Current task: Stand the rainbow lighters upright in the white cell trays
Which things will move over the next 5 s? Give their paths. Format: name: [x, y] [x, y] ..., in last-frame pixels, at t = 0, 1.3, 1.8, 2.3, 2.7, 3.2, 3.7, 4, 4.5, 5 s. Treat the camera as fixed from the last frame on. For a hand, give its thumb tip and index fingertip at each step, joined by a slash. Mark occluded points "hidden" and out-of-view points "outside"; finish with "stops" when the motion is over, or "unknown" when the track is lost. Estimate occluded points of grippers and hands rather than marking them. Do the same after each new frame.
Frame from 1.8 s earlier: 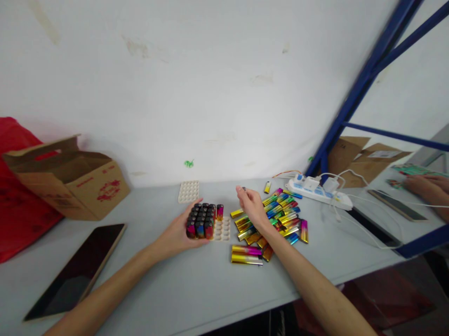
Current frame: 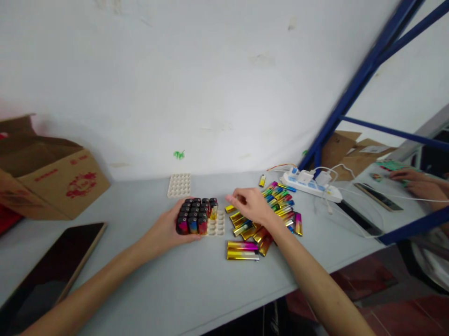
blue and gold lighter: hidden [256, 181] [239, 195] [232, 198] [228, 194] [217, 211] [216, 213] [214, 213] stops
gold and silver lighter: [262, 180] [262, 180] [262, 180] [262, 180] [262, 180] [262, 180] [262, 180] [262, 180] [261, 178] [245, 181]
right hand: [220, 197]/[234, 207] [244, 177]/[247, 179] [231, 182]/[232, 198] [225, 185]/[230, 204] [220, 191]/[218, 196] [206, 212]/[220, 214] [204, 216]/[217, 217] [202, 221]/[223, 221] [257, 181]/[255, 180] [234, 181]/[236, 180]

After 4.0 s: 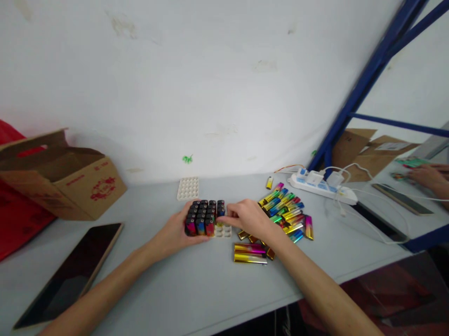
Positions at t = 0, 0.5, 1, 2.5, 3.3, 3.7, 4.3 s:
gold and silver lighter: [269, 182] [269, 180] [252, 183] [225, 222] [220, 223] stops
right hand: [210, 223]/[230, 223] [264, 183]/[263, 182] [241, 183]/[243, 182] [215, 210]/[233, 220] [210, 224]/[231, 228] [255, 204]/[257, 208] [269, 219]/[263, 220]

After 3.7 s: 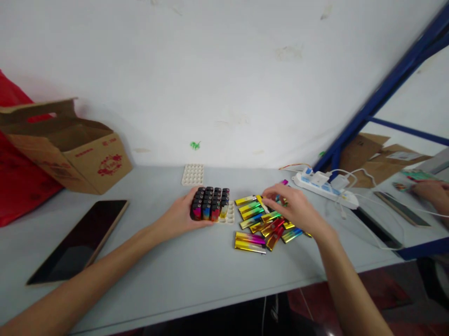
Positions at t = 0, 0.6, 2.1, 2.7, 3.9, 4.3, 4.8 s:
gold and silver lighter: hidden [272, 216] [246, 180] [241, 186] [233, 205] [224, 210] [222, 212]
right hand: [260, 197]/[260, 201] [270, 213]/[264, 213] [237, 173]/[239, 182] [231, 181]/[241, 198] [227, 194]/[230, 200] [220, 212]/[226, 211] [216, 213]/[222, 214]

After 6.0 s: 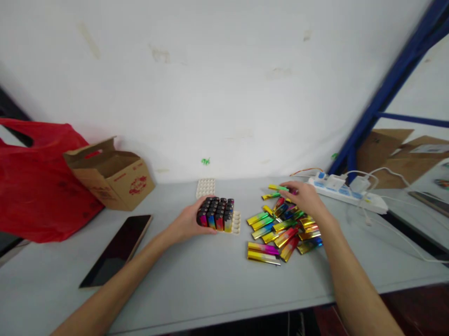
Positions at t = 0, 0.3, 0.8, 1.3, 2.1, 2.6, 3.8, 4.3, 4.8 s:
green and gold lighter: [279, 188] [260, 186] [253, 191] [247, 196] [239, 207] stops
blue and gold lighter: hidden hidden hidden hidden hidden hidden [276, 197] [258, 192] [259, 202]
right hand: [279, 191]/[277, 189] [258, 178]/[257, 183] [240, 184]/[250, 201] [236, 193]/[243, 204] [233, 212]/[241, 216] [278, 198]/[284, 196] [270, 198]/[268, 183] [252, 190]/[251, 188] [246, 197]/[262, 211]

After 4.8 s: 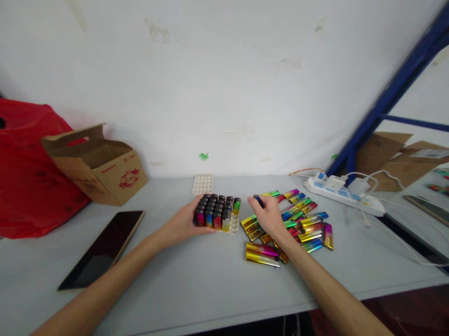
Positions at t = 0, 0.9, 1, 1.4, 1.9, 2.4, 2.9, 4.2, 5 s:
blue and gold lighter: [259, 201] [240, 211] [238, 211] [235, 210] [235, 210] [235, 210] [235, 210] [235, 210] hidden
green and gold lighter: [271, 194] [271, 194] [271, 194] [271, 194] [267, 194] [259, 185] [266, 185] [242, 210] [235, 216]
right hand: [245, 195]/[260, 210] [233, 210]/[241, 218] [231, 212]/[238, 217] [237, 202]/[249, 212] [270, 197]/[263, 195] [253, 185]/[256, 187] [254, 179]/[257, 194] [232, 204]/[245, 220] [268, 203]/[263, 199]

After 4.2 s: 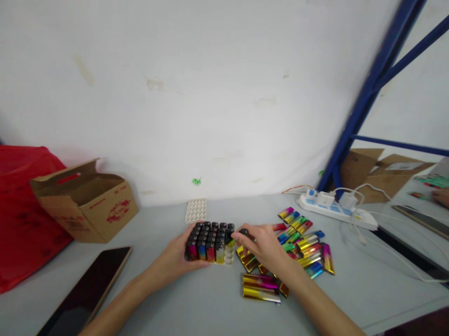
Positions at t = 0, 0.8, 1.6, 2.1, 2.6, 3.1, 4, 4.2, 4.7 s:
green and gold lighter: [237, 238] [231, 244] [231, 244] [231, 244] [231, 244] [231, 244] hidden hidden hidden
red and gold lighter: hidden hidden [249, 224] [251, 224] [253, 224] [252, 225] [233, 246] stops
right hand: [227, 231]/[242, 248] [265, 225]/[260, 221] [241, 219]/[248, 220] unknown

